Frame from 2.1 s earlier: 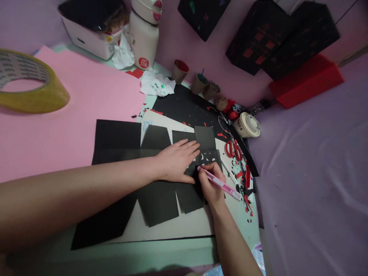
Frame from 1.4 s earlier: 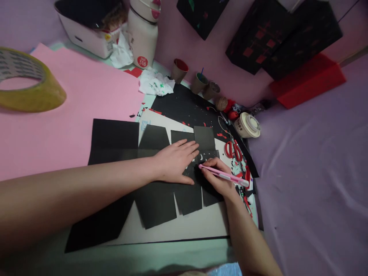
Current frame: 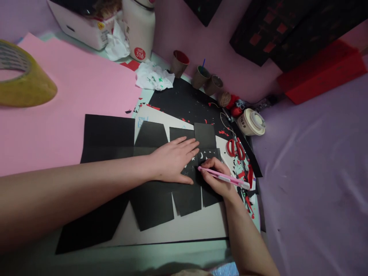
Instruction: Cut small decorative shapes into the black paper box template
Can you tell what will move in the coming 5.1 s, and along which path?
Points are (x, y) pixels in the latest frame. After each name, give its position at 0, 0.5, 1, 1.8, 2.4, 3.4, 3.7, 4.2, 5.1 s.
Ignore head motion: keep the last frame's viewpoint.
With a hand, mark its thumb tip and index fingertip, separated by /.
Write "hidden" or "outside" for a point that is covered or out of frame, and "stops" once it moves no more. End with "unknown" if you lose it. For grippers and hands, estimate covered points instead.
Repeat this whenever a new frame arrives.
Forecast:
pink pen-style craft knife: (223, 177) (230, 175) (225, 176) (224, 175) (225, 174) (224, 174) (225, 173) (225, 173) (227, 185)
right hand: (202, 170)/(204, 171) (209, 169)/(208, 167) (205, 170)/(202, 171) stops

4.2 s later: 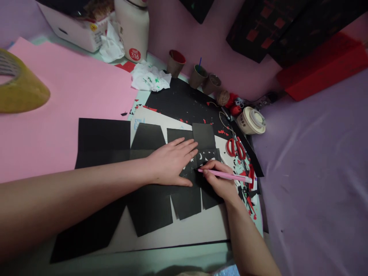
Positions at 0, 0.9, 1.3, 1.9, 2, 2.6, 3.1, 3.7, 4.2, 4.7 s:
pink pen-style craft knife: (225, 175) (227, 187) (221, 193) (214, 196) (215, 196) (217, 199) (218, 195) (219, 195) (226, 194) (224, 187)
right hand: (204, 170)/(202, 172) (204, 170)/(205, 174) (200, 172)/(202, 177) (197, 171)/(199, 179) (197, 171)/(199, 179) (197, 173)/(198, 181) (199, 172)/(199, 178) (198, 173)/(199, 180) (206, 173)/(207, 176) (201, 174)/(204, 177)

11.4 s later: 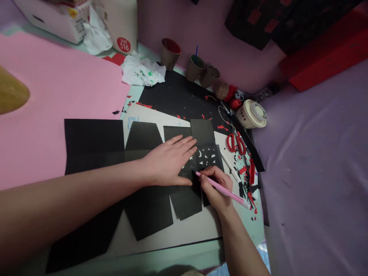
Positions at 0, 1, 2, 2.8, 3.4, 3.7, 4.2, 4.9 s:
pink pen-style craft knife: (223, 189) (224, 189) (220, 197) (218, 199) stops
right hand: (201, 175)/(201, 178) (203, 175)/(204, 178) (198, 173)/(200, 180) (198, 174)/(199, 182) stops

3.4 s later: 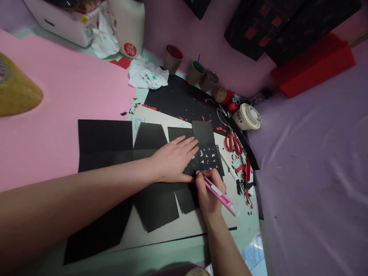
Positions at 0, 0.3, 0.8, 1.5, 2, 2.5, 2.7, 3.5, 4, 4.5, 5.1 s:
pink pen-style craft knife: (221, 195) (220, 194) (220, 195) (220, 195) (219, 195) (219, 194) (219, 196) (220, 196) (219, 196) (226, 189) (217, 193)
right hand: (200, 173)/(201, 181) (201, 171)/(201, 179) (201, 172)/(201, 180) (201, 172)/(202, 179) (201, 172)/(201, 181) (201, 172)/(201, 179) (200, 173)/(201, 181) (200, 172)/(201, 181) (200, 173)/(200, 181) (205, 171)/(206, 172) (199, 173)/(201, 177)

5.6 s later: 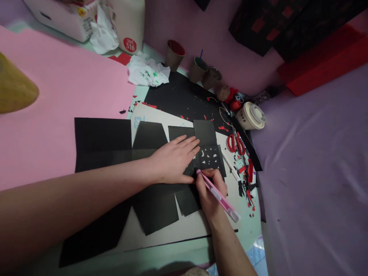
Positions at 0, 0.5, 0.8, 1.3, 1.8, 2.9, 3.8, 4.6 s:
pink pen-style craft knife: (218, 195) (216, 199) (217, 199) (217, 196) (218, 199) (217, 197) (221, 198) (225, 187)

